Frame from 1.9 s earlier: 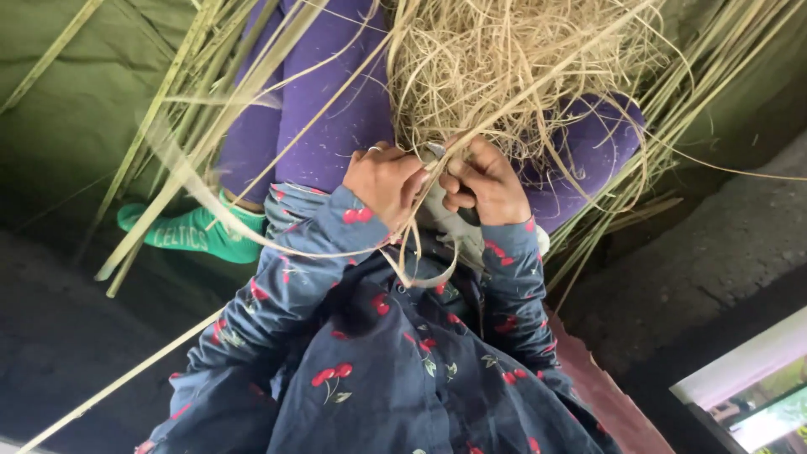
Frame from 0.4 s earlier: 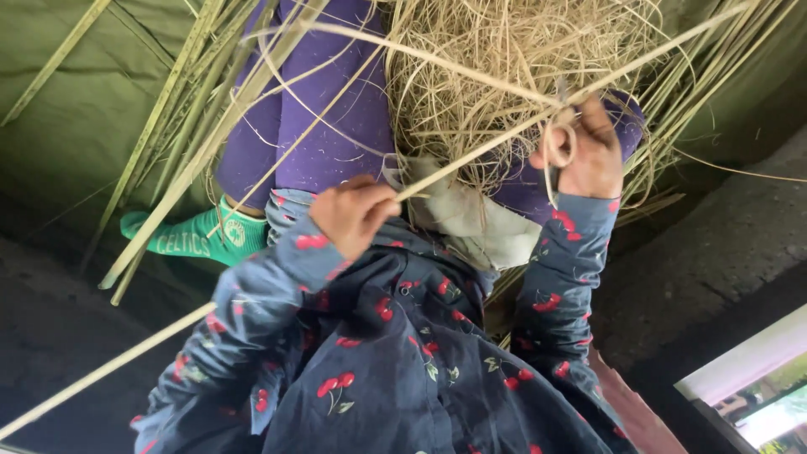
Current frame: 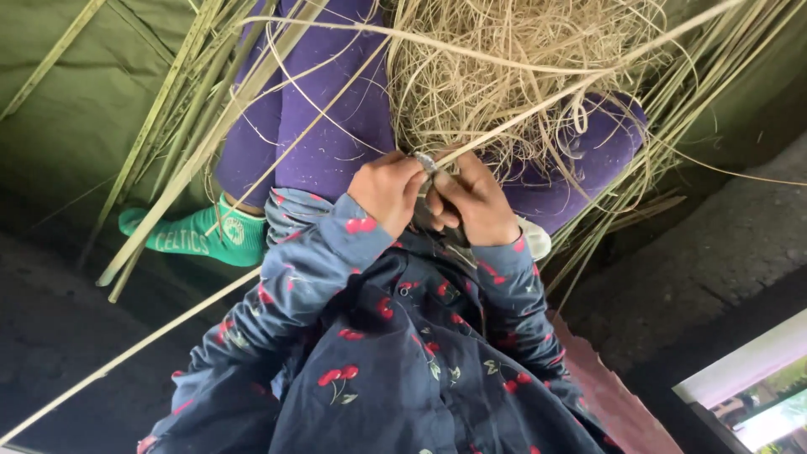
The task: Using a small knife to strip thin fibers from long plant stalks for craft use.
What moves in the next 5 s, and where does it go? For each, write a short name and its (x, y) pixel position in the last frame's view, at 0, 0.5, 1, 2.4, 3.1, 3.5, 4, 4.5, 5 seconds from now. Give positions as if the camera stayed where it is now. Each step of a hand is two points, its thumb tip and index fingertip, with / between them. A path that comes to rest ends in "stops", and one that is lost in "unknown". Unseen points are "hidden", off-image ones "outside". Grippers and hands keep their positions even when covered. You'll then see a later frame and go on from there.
small knife with curved black handle: (436, 184) (548, 163) (438, 184) (452, 180) (487, 163) (490, 159) (493, 157) (509, 145) (470, 161)
long thin pale plant strip: (416, 173) (413, 188) (410, 174) (422, 176) (427, 185) (443, 172) (439, 166) (413, 180) (427, 175)
left hand: (425, 174)/(420, 183) (398, 180)/(400, 204) (423, 162)/(420, 181) (432, 175)/(439, 159) (419, 187)/(423, 196) (443, 169)/(449, 178) (442, 169)/(449, 164) (408, 186)/(410, 187) (430, 177)/(438, 178)
right hand: (442, 177)/(428, 157) (555, 149)/(548, 124) (443, 177)/(435, 154) (452, 177)/(441, 153) (491, 159)/(481, 134) (496, 158)/(495, 134) (494, 146)/(485, 121) (519, 126)/(508, 137) (473, 157)/(466, 141)

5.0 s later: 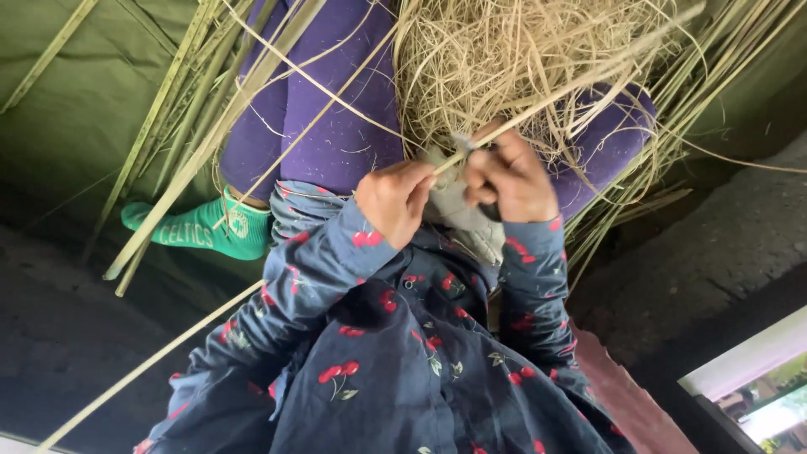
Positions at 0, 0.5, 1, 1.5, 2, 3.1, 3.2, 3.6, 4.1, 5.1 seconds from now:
small knife with curved black handle: (473, 161) (474, 158) (447, 186) (500, 151) (438, 183) (454, 188) (454, 190) (519, 161) (452, 178) (464, 157)
long thin pale plant strip: (429, 175) (427, 173) (424, 183) (425, 187) (417, 191) (431, 184) (431, 190) (425, 210) (424, 191) (413, 186)
left hand: (432, 178)/(440, 179) (425, 177)/(433, 176) (426, 189)/(434, 183) (411, 201)/(422, 191) (413, 200)/(420, 187) (436, 178)/(442, 167) (429, 186)/(443, 175) (424, 208)/(421, 211) (443, 166)/(439, 178) (426, 189)/(425, 196)
right hand: (476, 157)/(469, 141) (473, 158)/(461, 135) (453, 190)/(444, 151) (499, 159)/(495, 133) (446, 189)/(436, 170) (461, 180)/(451, 159) (455, 191)/(450, 167) (521, 165)/(513, 140) (462, 180)/(450, 159) (469, 165)/(465, 137)

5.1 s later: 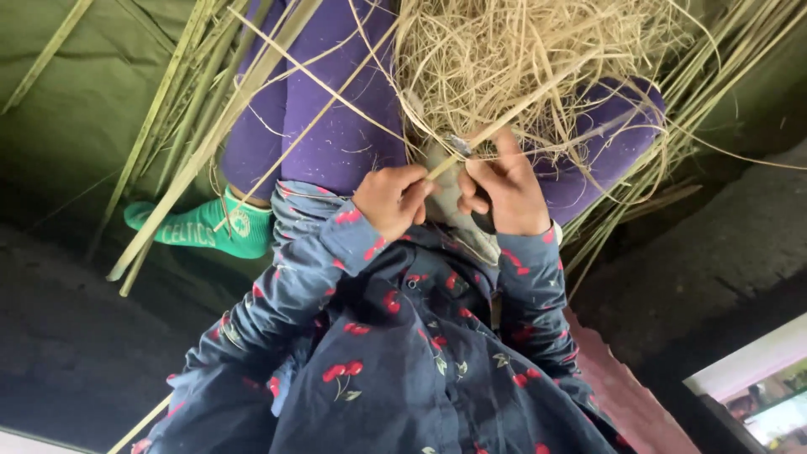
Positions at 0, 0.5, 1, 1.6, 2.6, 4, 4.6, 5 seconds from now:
small knife with curved black handle: (467, 156) (498, 152) (458, 196) (480, 159) (534, 129) (518, 149) (558, 142) (580, 118)
long thin pale plant strip: (416, 185) (403, 190) (401, 171) (429, 166) (396, 197) (354, 216) (375, 190) (387, 161)
left hand: (430, 189)/(428, 196) (426, 181)/(421, 191) (413, 162)/(421, 161) (444, 159)/(462, 152) (431, 176)/(440, 184) (423, 179)/(436, 176) (390, 185)/(404, 190) (367, 170)/(377, 172)
right hand: (472, 165)/(468, 137) (495, 139)/(489, 120) (474, 160)/(455, 154) (483, 165)/(476, 125) (540, 121)/(531, 96) (506, 143)/(533, 88) (573, 112)/(589, 81) (553, 102)/(588, 85)

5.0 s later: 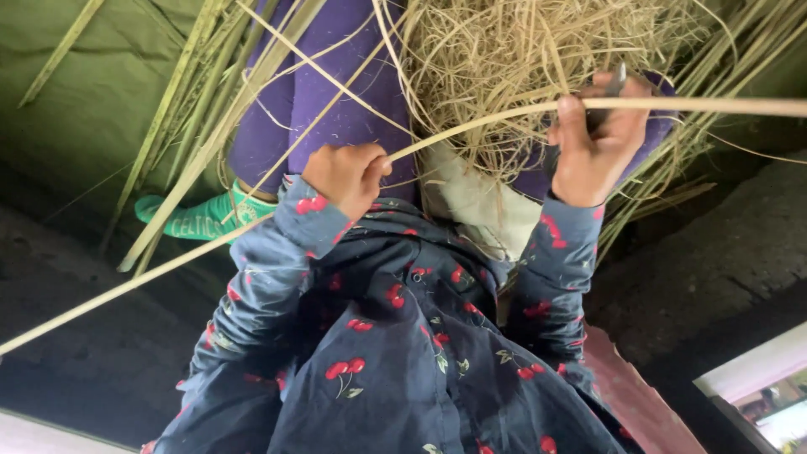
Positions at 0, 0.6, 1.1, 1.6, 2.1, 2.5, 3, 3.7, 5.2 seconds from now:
small knife with curved black handle: (593, 113) (592, 146) (505, 157) (466, 165) (469, 162) (549, 147) (446, 165) (558, 144) (512, 138)
long thin pale plant strip: (393, 156) (400, 182) (359, 210) (354, 196) (351, 207) (334, 208) (342, 210) (324, 214) (332, 249)
left hand: (373, 165)/(383, 167) (376, 194)/(386, 194) (433, 169)/(429, 180) (433, 151)/(434, 160) (430, 163)/(428, 179) (394, 179)/(392, 189) (414, 167)/(418, 176) (372, 188)/(382, 193) (476, 147)/(485, 148)
right hand: (564, 96)/(601, 79) (626, 104)/(634, 90) (509, 126)/(501, 118) (480, 161)/(460, 144) (477, 152)/(467, 130) (562, 119)/(551, 94) (450, 161)/(434, 142) (583, 106)/(588, 85) (518, 141)/(537, 94)

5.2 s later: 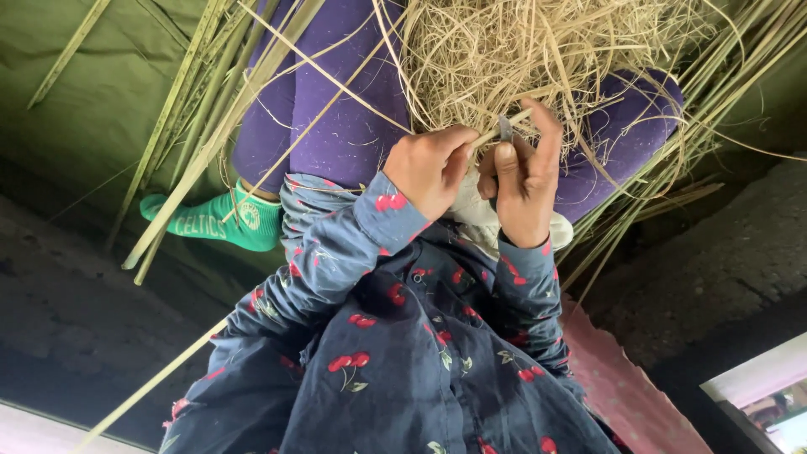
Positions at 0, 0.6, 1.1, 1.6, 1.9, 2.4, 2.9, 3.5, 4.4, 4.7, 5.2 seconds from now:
small knife with curved black handle: (506, 139) (492, 145) (511, 144) (508, 147) (507, 149) (531, 153) (513, 138) (526, 140) (547, 158) (629, 163) (667, 275)
long thin pale plant strip: (328, 252) (298, 236) (288, 220) (285, 257) (285, 240) (291, 216) (305, 245) (308, 249) (322, 270) (373, 193) (453, 207)
left hand: (471, 148)/(480, 149) (496, 140)/(468, 160) (501, 139)/(470, 159) (488, 149)/(516, 126) (504, 152)/(514, 133) (527, 160)/(520, 151) (503, 146)/(510, 126) (519, 135)/(526, 111) (505, 144)/(525, 92) (478, 157)/(483, 160) (621, 219)/(614, 218)
right hand: (512, 142)/(530, 95) (493, 151)/(504, 116) (515, 149)/(508, 119) (509, 149)/(536, 103) (509, 158)/(534, 112) (548, 149)/(545, 114) (506, 154)/(524, 113) (513, 148)/(547, 103) (533, 138)/(538, 119) (673, 125)/(690, 121) (644, 243)/(660, 206)

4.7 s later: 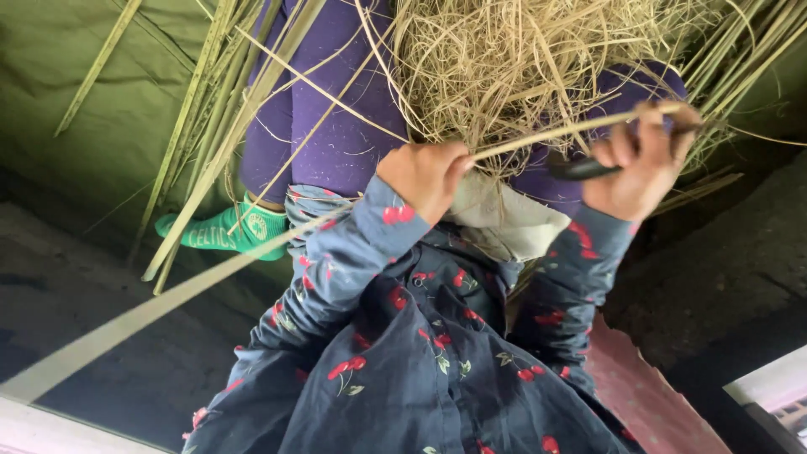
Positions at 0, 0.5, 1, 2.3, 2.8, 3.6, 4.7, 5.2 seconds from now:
small knife with curved black handle: (612, 158) (656, 269) hidden (625, 249) (471, 241) (405, 279) (526, 217) (467, 127)
long thin pale plant strip: (359, 204) (441, 212) (632, 159) hidden hidden hidden hidden hidden
thick pale green plant stalk: (232, 134) (232, 134) (232, 134) (210, 203) (228, 174) (196, 195) (244, 160) (244, 160)
left hand: (459, 162)/(463, 165) (609, 215)/(602, 214) (623, 256)/(633, 237) (277, 32)/outside (357, 64)/(360, 60) (242, 65)/(241, 59) outside outside
right hand: (652, 117)/(667, 111) (631, 237)/(642, 199) (587, 234)/(587, 234) (594, 224)/(637, 190) (449, 232)/(445, 191) (380, 275)/(363, 272) (533, 173)/(520, 139) (458, 94)/(470, 53)

